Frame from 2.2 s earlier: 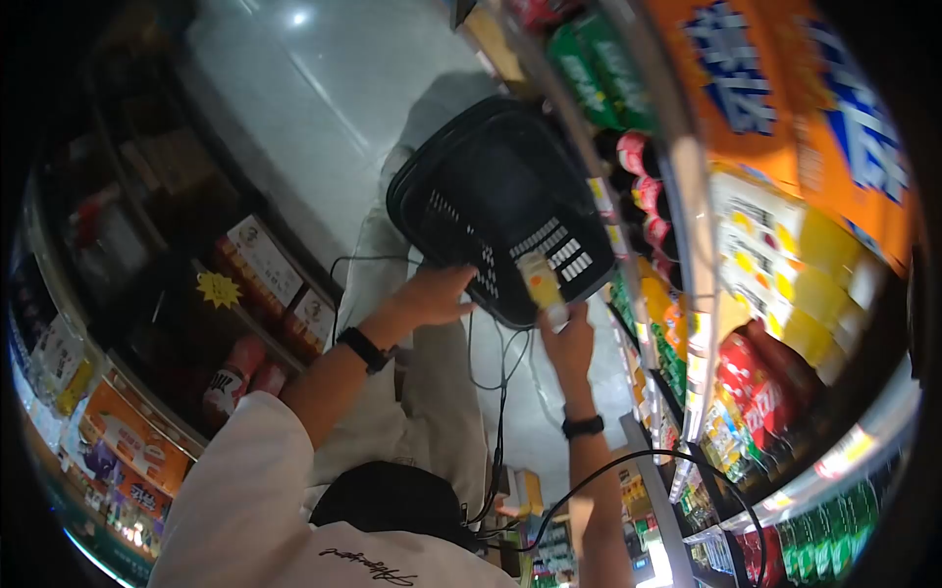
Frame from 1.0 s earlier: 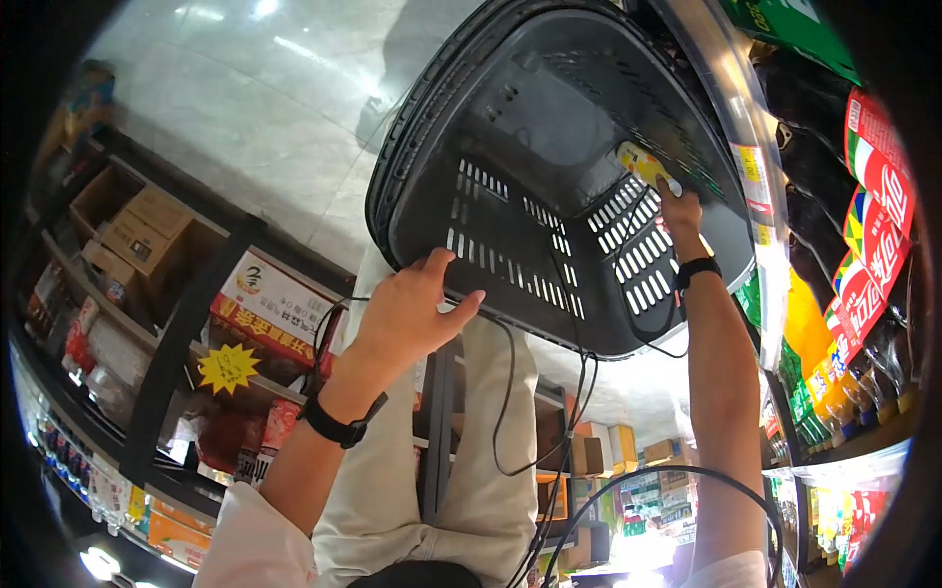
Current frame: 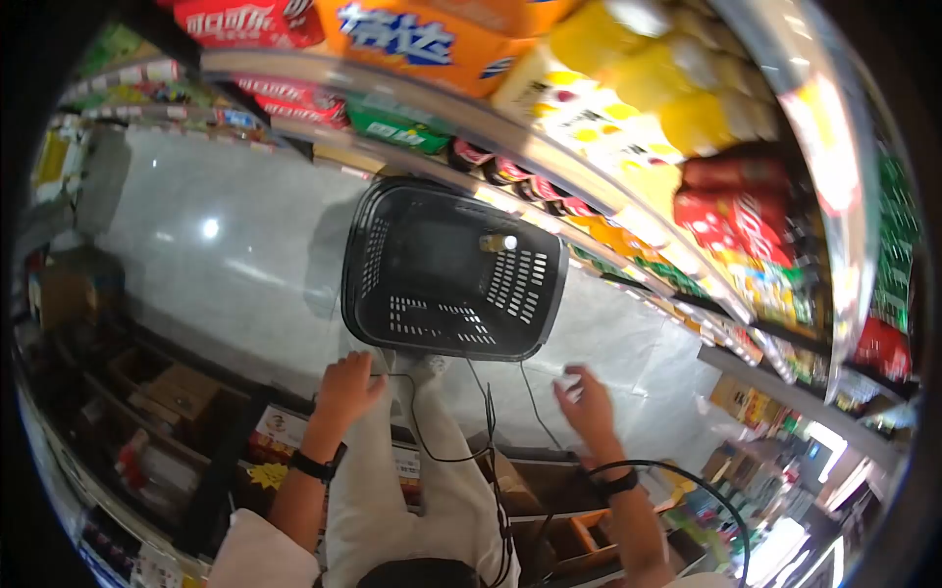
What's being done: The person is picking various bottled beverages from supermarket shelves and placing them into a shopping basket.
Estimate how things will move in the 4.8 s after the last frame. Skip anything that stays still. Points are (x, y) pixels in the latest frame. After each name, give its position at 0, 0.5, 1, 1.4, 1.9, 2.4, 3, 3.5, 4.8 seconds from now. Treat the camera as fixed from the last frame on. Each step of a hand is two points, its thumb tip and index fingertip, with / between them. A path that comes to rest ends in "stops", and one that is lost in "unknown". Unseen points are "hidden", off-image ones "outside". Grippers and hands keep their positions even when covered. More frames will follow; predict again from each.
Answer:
yellow juice bottle with white cap: (692, 126) (661, 105) (661, 203) (533, 437) (497, 417) (498, 279) (496, 265) stops
yellow juice bottle with white cap: (633, 91) (633, 91) (633, 91) (633, 91) (633, 91) (633, 91) (633, 91) (633, 91) (495, 386)
left hand: (384, 378)/(370, 361) (463, 444)/(446, 414) (393, 429)/(382, 406) (443, 420)/(441, 394) (457, 401)/(453, 405) (387, 349)/(382, 344) (382, 338)/(377, 333) (410, 344)/(406, 337) (459, 390)/(460, 344)
right hand: (555, 384)/(567, 371) (716, 151)/(761, 138) (669, 275)/(728, 269) (531, 481)/(582, 457) (525, 433)/(543, 432) (494, 278)/(512, 279) (495, 266)/(508, 264) (520, 243)/(540, 222) (494, 398)/(514, 376)

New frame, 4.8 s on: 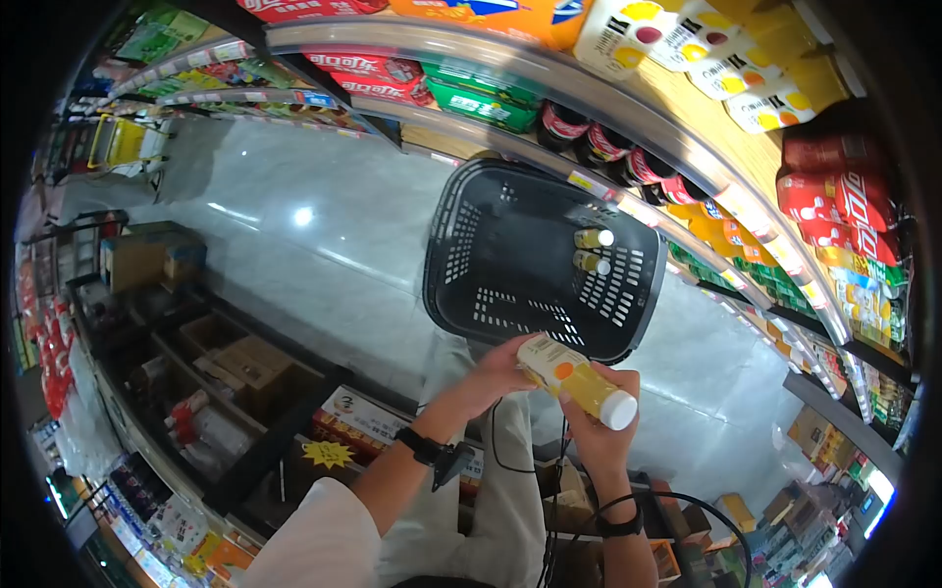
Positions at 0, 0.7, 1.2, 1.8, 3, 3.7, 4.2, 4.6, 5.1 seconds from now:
yellow juice bottle with white cap: (574, 379) (590, 298) (576, 282) stops
yellow juice bottle with white cap: (626, 32) (626, 32) hidden hidden (659, 20) (634, 57) (621, 289) (608, 408) (618, 460)
left hand: (534, 380)/(543, 330) (485, 380)/(492, 342) (426, 368)/(432, 338) (471, 306)/(477, 257) (433, 339)/(444, 257) (339, 328)/(347, 252) (373, 357)/(385, 278) (441, 382)/(461, 304) (511, 376)/(528, 297)
right hand: (571, 392)/(597, 368) (595, 303)/(611, 307) (574, 278)/(588, 285) (577, 290)/(589, 296) outside (577, 56)/outside (679, 317)/(750, 298) (627, 427)/(674, 416) (629, 482)/(655, 476)

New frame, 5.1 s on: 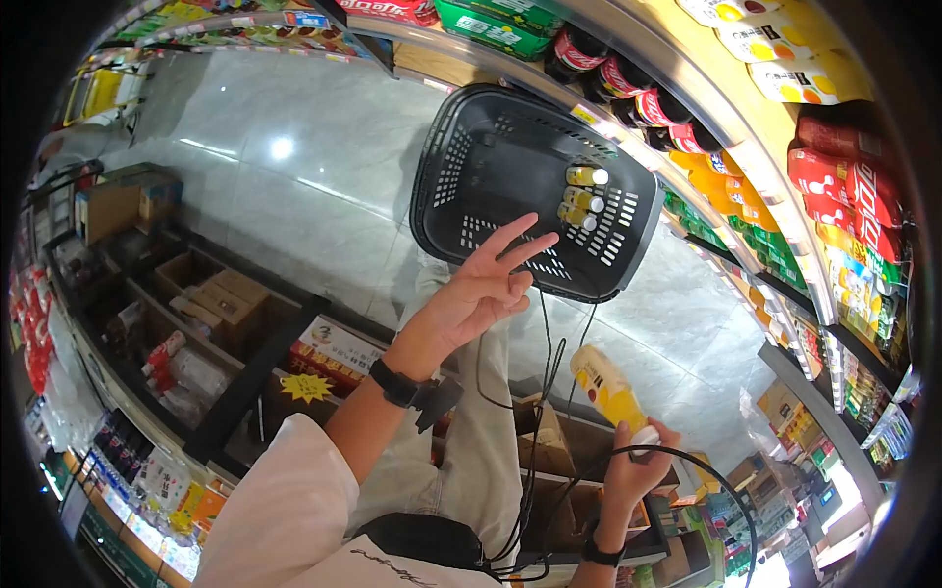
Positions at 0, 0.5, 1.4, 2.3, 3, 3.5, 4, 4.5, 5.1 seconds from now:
yellow juice bottle with white cap: (612, 397) (620, 518) (596, 483) (620, 320) (563, 241) (557, 232) (567, 227) (567, 237) (567, 237)
left hand: (515, 295)/(534, 213) (528, 324)/(549, 243) (477, 244)/(490, 160) (423, 210)/(421, 165) (536, 275)/(521, 259) (530, 279)/(517, 275) (540, 307)/(535, 304) (517, 308)/(507, 305) (511, 304)/(547, 273)
right hand: (623, 422)/(649, 418) (627, 541)/(646, 541) (603, 519)/(625, 511) (627, 338)/(645, 333) (567, 241)/(578, 240) (571, 216)/(574, 226) (569, 223)/(585, 225) (566, 242)/(584, 238) (596, 432)/(609, 423)

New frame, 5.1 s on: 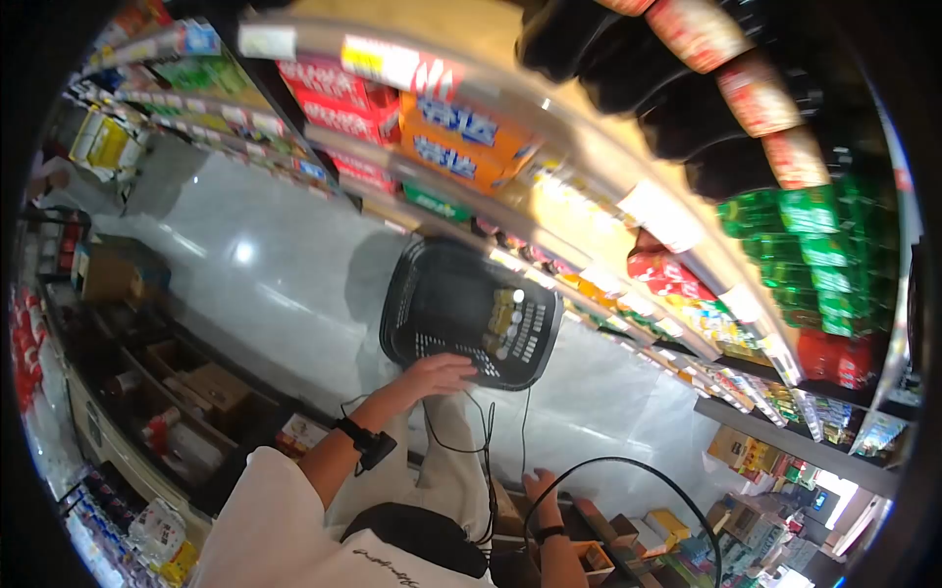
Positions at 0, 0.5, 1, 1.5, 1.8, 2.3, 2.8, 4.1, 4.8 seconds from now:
yellow juice bottle with white cap: hidden hidden hidden hidden hidden hidden hidden (592, 342) (544, 409)
left hand: (452, 376)/(468, 362) (318, 315)/(390, 251) (270, 313)/(340, 242) (288, 299)/(371, 244) (293, 295)/(384, 224) (447, 293)/(529, 189) (285, 263)/(396, 142) (337, 128)/(427, 87) (531, 368)/(518, 381)
right hand: (523, 467)/(534, 464) (513, 507)/(516, 505) (501, 516)/(502, 515) (514, 550)/(509, 555) (532, 529)/(527, 536) (570, 488)/(566, 494) (648, 311)/(672, 279) (601, 363)/(627, 352) (593, 399)/(597, 410)

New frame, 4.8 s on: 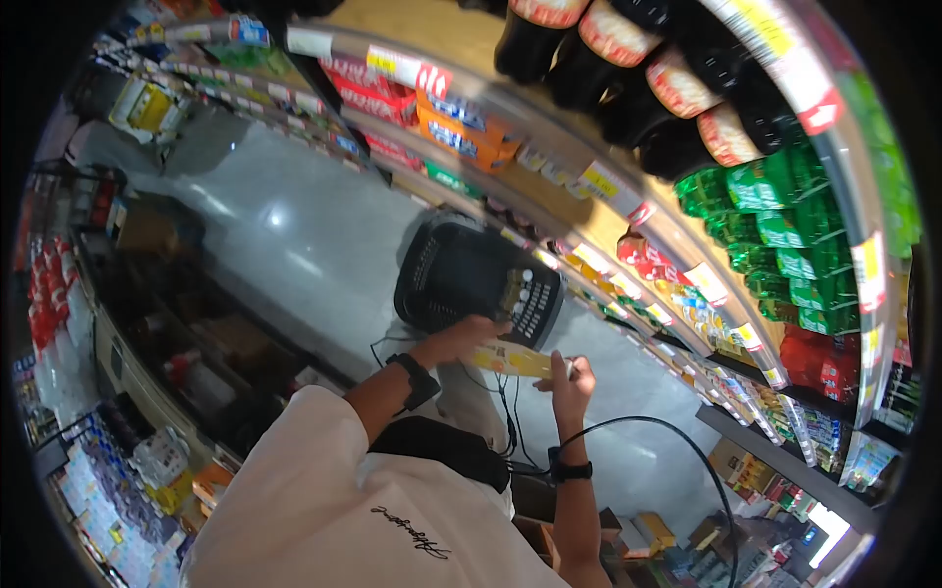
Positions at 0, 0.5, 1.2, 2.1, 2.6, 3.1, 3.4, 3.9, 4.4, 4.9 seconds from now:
yellow juice bottle with white cap: (518, 360) (473, 331) (448, 261) stops
yellow juice bottle with white cap: hidden hidden hidden hidden (572, 181) (571, 191) (551, 229) (464, 313) (440, 284) (437, 265)
left hand: (508, 320)/(499, 333) (439, 306)/(445, 316) (411, 305)/(418, 306) (418, 298)/(423, 303) (423, 314)/(426, 318) (408, 324)/(412, 329) (414, 320)/(421, 324) (438, 302)/(453, 308) (425, 288)/(426, 293) (409, 288)/(414, 292)
right hand: (556, 351)/(561, 363) (491, 327)/(495, 330) (439, 259)/(452, 258) (450, 263)/(456, 255) (572, 187)/(604, 181) (575, 191)/(594, 185) (549, 234)/(567, 225) (467, 301)/(480, 301) (442, 284)/(457, 283) (431, 264)/(445, 267)

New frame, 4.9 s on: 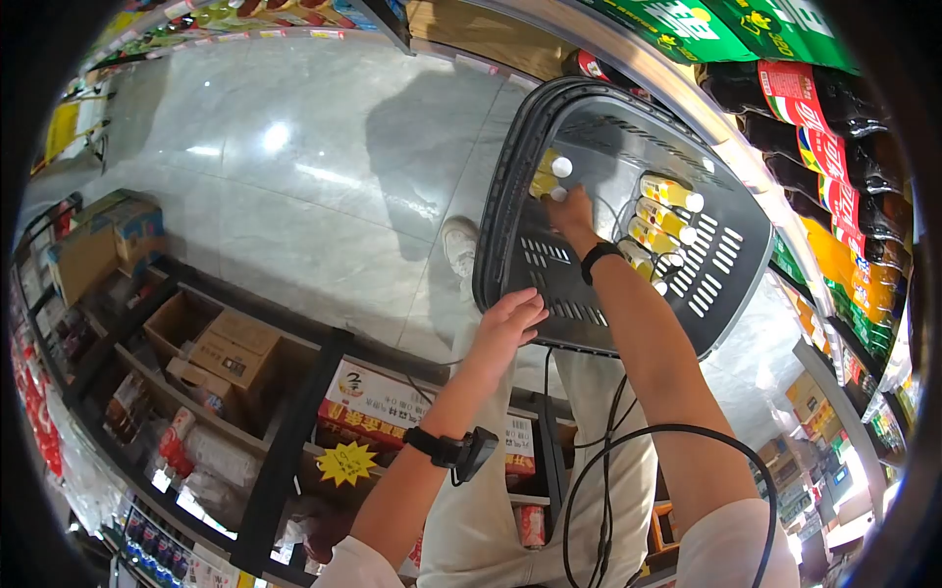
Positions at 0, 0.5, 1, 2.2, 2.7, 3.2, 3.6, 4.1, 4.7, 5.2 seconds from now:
yellow juice bottle with white cap: hidden hidden hidden (822, 412) (642, 307) (563, 223) (605, 232) (592, 225) (561, 206) (669, 279)
left hand: (534, 297)/(538, 289) (542, 297)/(546, 290) (687, 315)/(679, 306) (749, 372)/(757, 334) (578, 319)/(579, 314) (489, 313)/(505, 308) (521, 293)/(529, 289) (523, 307)/(532, 308) (434, 294)/(448, 290) (674, 348)/(671, 336)
right hand: (543, 192)/(570, 191) (565, 217)/(583, 207) unknown

